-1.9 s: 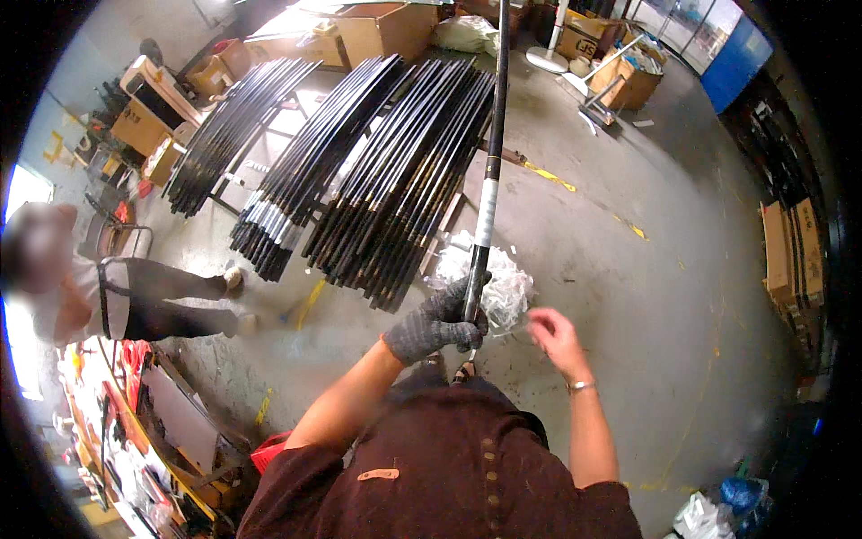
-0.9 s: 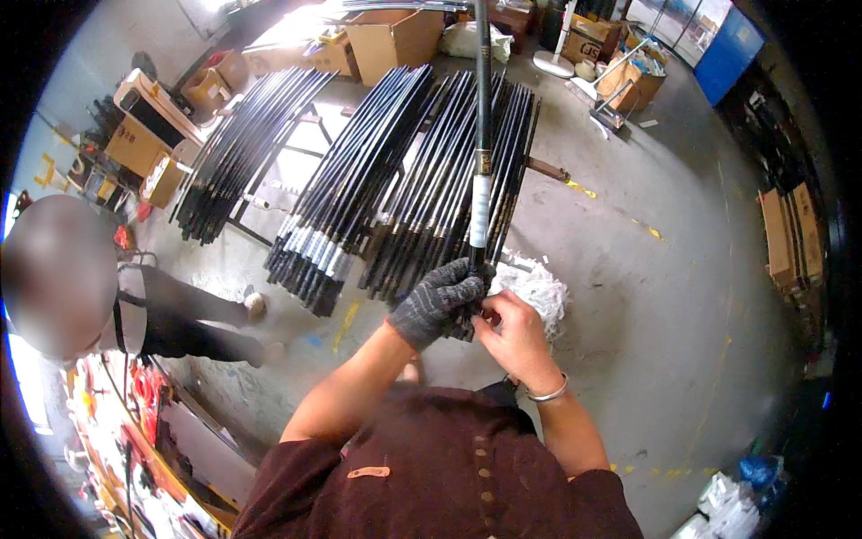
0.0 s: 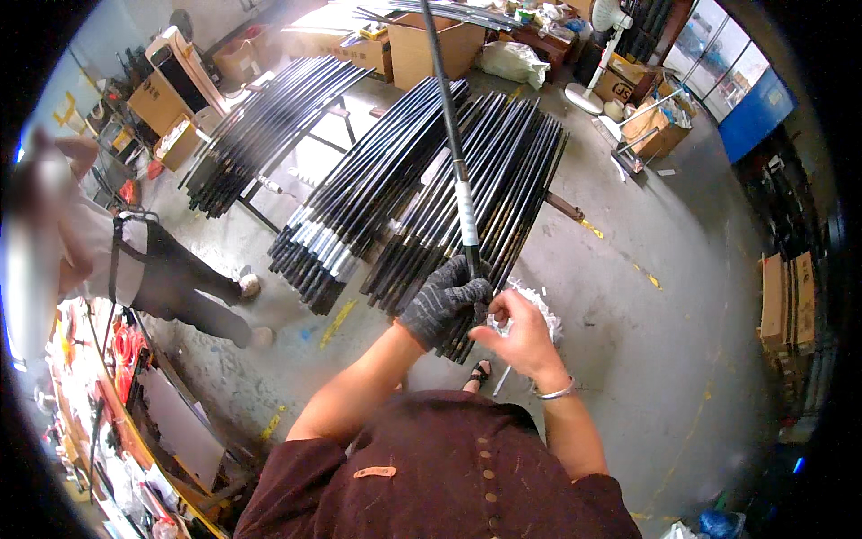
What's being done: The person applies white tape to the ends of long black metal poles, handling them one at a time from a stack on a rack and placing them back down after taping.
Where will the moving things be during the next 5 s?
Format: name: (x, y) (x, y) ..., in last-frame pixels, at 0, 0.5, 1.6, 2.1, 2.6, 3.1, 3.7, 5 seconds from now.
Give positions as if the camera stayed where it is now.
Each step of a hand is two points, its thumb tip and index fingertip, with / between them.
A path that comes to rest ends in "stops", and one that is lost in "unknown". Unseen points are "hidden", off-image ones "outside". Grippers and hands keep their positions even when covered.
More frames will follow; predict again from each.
long black pole: (455, 151) (430, 145) (443, 172) (499, 158) (589, 166) (584, 150) (529, 144) (433, 167)
bunch of white tape strips: hidden hidden hidden hidden hidden (541, 296) (529, 291) (578, 490)
left hand: (483, 285)/(486, 270) (479, 291)/(480, 268) (478, 304)/(485, 270) (483, 301)/(494, 251) (524, 306)/(523, 245) (528, 320)/(538, 276) (496, 321)/(521, 291) (393, 264)/(386, 244)
right hand: (486, 315)/(499, 317) (480, 308)/(490, 315) (552, 288)/(560, 297) (573, 313)/(577, 315) (517, 299)/(523, 291) (547, 310)/(551, 310) (561, 285)/(565, 293) (582, 478)/(588, 482)

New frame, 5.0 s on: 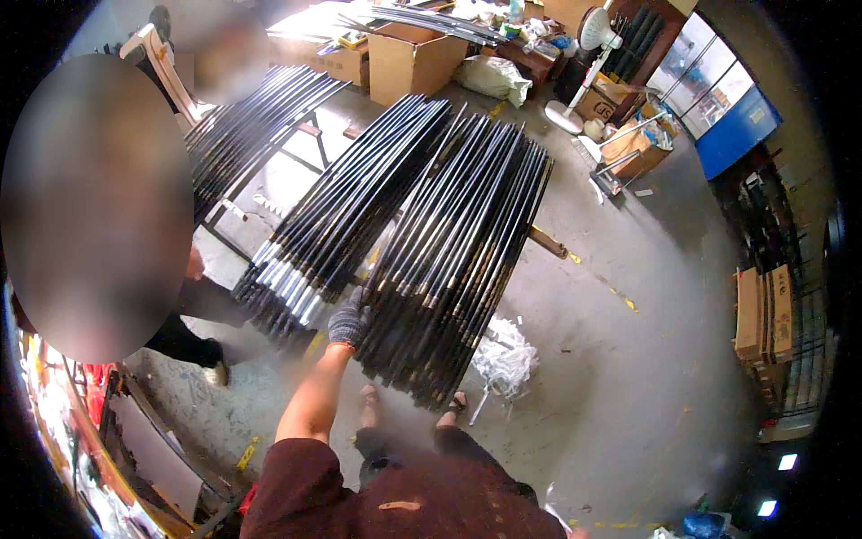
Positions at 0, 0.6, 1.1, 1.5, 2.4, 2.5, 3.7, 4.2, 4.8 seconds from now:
long black pole: hidden hidden hidden (385, 253) (382, 165) (355, 170) (354, 107) (417, 180) (500, 206)
bunch of white tape strips: (559, 520) (569, 498) (577, 476) (576, 472) (502, 358) (481, 347) (419, 360) (450, 428) (543, 364)
left hand: (367, 309)/(360, 287) (387, 326)/(379, 304) (313, 362)/(308, 362) (323, 363)/(324, 363) (357, 399)/(368, 351) (346, 405)/(369, 350) (381, 395)/(384, 358) (404, 404)/(399, 343) (441, 393)/(472, 353)
right hand: (562, 509)/(568, 512) (596, 502)/(608, 501) (597, 489)/(612, 481) (614, 454)/(613, 462) (499, 349)/(498, 345) (463, 349)/(460, 342) (392, 360)/(396, 358) (390, 388)/(407, 387) (576, 347)/(573, 347)

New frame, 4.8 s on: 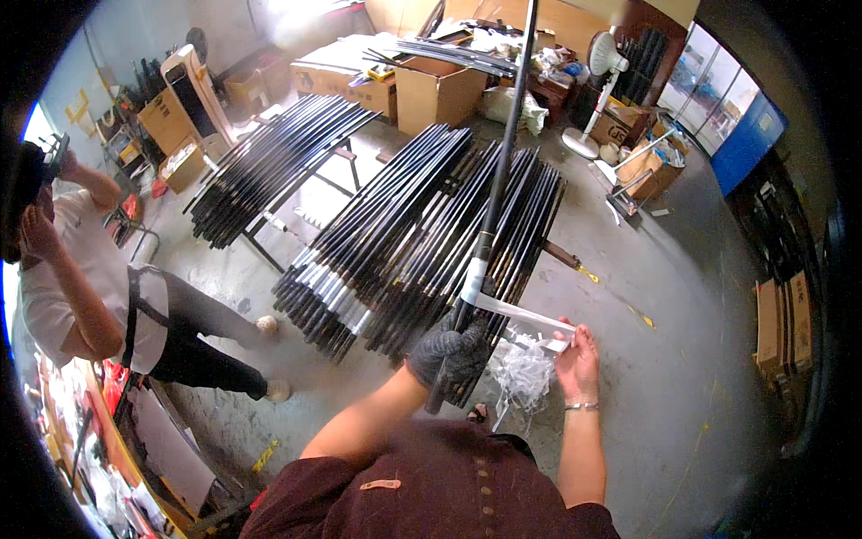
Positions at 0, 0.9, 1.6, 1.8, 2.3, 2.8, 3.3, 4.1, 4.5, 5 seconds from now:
long black pole: (498, 189) (484, 211) (478, 209) (466, 207) (477, 176) (509, 162) (545, 205) (526, 210) (505, 212) (487, 211)
bunch of white tape strips: (552, 344) (560, 385) (502, 412) (483, 400) (501, 382) (487, 404) (484, 404) (499, 409) (499, 402) (495, 391)
left hand: (458, 335)/(484, 310) (481, 258)/(492, 243) (479, 329)/(492, 302) (477, 331)/(488, 311) (498, 341)/(492, 292) (507, 345)/(503, 306) (504, 344)/(509, 328) (500, 348)/(512, 329) (502, 340)/(511, 311) (504, 332)/(509, 304)
right hand: (581, 328)/(579, 327) (516, 384)/(516, 364) (475, 385)/(475, 374) (477, 381)/(478, 369) (503, 367)/(508, 369) (489, 368)/(496, 374) (486, 370)/(490, 375) (496, 361)/(500, 362) (500, 365)/(506, 365) (502, 361)/(510, 364)

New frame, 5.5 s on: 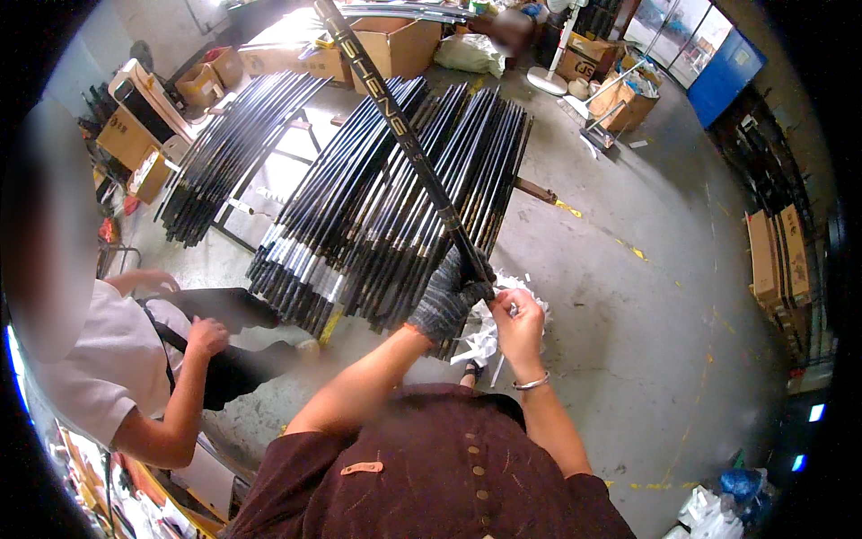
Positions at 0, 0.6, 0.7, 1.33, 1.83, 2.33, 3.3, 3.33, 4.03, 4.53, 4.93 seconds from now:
long black pole: (411, 151) (477, 164) (466, 168) (430, 190) (420, 210) (387, 186) hidden hidden hidden hidden hidden
long black pole: hidden hidden hidden hidden hidden hidden (365, 235) (365, 235) (374, 205) (435, 174) (456, 155)
bunch of white tape strips: (482, 342) (486, 351) (483, 352) (513, 365) (533, 390) (585, 434) (606, 441) (602, 439) (556, 414) (496, 353) (491, 343)
left hand: (488, 290)/(482, 261) (492, 296)/(498, 275) (487, 298)/(494, 278) (464, 297)/(484, 282) (436, 253)/(455, 243) (366, 285)/(355, 263) (320, 336)/(322, 341) (319, 334)/(322, 338) (345, 313)/(350, 309) (442, 289)/(463, 273) (482, 291)/(489, 266)
right hand: (496, 303)/(501, 308) (498, 299)/(503, 305) (500, 302)/(504, 305) (531, 329)/(532, 329) (568, 375)/(569, 372) (611, 451)/(611, 451) (623, 419)/(606, 430) (624, 417)/(605, 427) (582, 399)/(585, 394) (500, 331)/(498, 322) (492, 323)/(497, 319)

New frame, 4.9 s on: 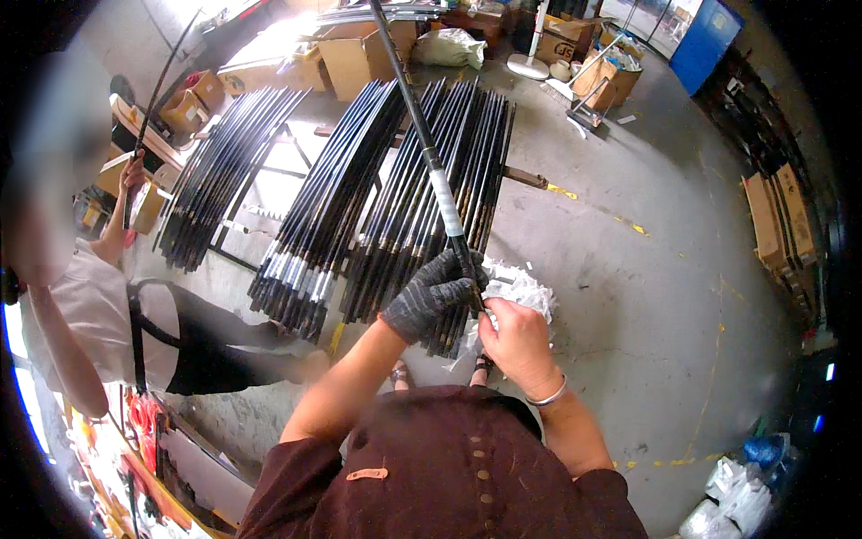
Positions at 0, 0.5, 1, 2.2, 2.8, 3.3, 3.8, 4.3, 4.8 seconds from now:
long black pole: (430, 151) (371, 150) (396, 156) (467, 210) (452, 192) (476, 166) (436, 129) (488, 134) (492, 129)
bunch of white tape strips: (488, 337) (485, 341) (485, 344) (512, 323) (561, 338) (607, 307) (622, 308) (489, 319) (491, 305)
left hand: (471, 285)/(477, 258) (472, 280)/(464, 245) (470, 295)/(472, 264) (493, 324)/(499, 294) (465, 318)/(466, 276) (488, 303)/(475, 262) (461, 289)/(470, 232) (456, 298)/(454, 242) (449, 282)/(452, 242)
right hand: (486, 316)/(491, 311) (490, 315)/(496, 310) (480, 301)/(485, 312) (508, 307)/(513, 305) (581, 302)/(582, 311) (657, 270)/(656, 284) (654, 262)/(658, 261) (454, 265)/(450, 262) (466, 264)/(459, 256)

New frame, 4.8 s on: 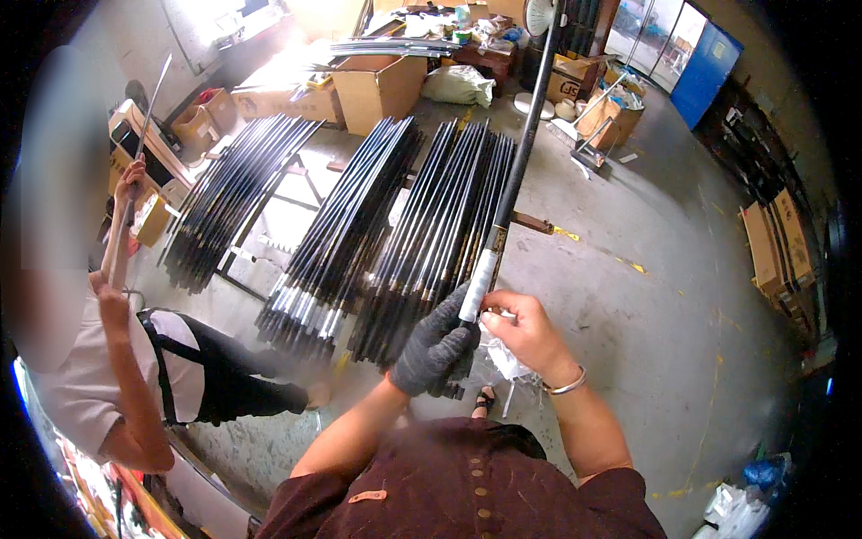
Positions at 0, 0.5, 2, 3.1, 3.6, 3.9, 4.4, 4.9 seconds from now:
long black pole: (513, 189) (464, 186) (479, 203) (405, 230) hidden hidden hidden hidden
long black pole: hidden hidden hidden hidden hidden (350, 272) (367, 258) (414, 222)
bunch of white tape strips: (506, 357) (503, 313) (625, 398) (619, 414) (623, 390) (612, 378) (598, 367) (527, 360)
left hand: (467, 334)/(470, 296) (468, 341)/(477, 319) (440, 325)/(437, 296) (392, 313)/(387, 290) (365, 335)/(359, 324) (330, 364)/(312, 352) (336, 356)/(329, 347) (410, 304)/(428, 298)
right hand: (485, 318)/(478, 311) (497, 321)/(501, 318) (626, 365)/(631, 367) (649, 386)/(648, 390) (656, 370)/(653, 374) (646, 357)/(640, 350) (632, 344)/(631, 348) (524, 345)/(524, 336)

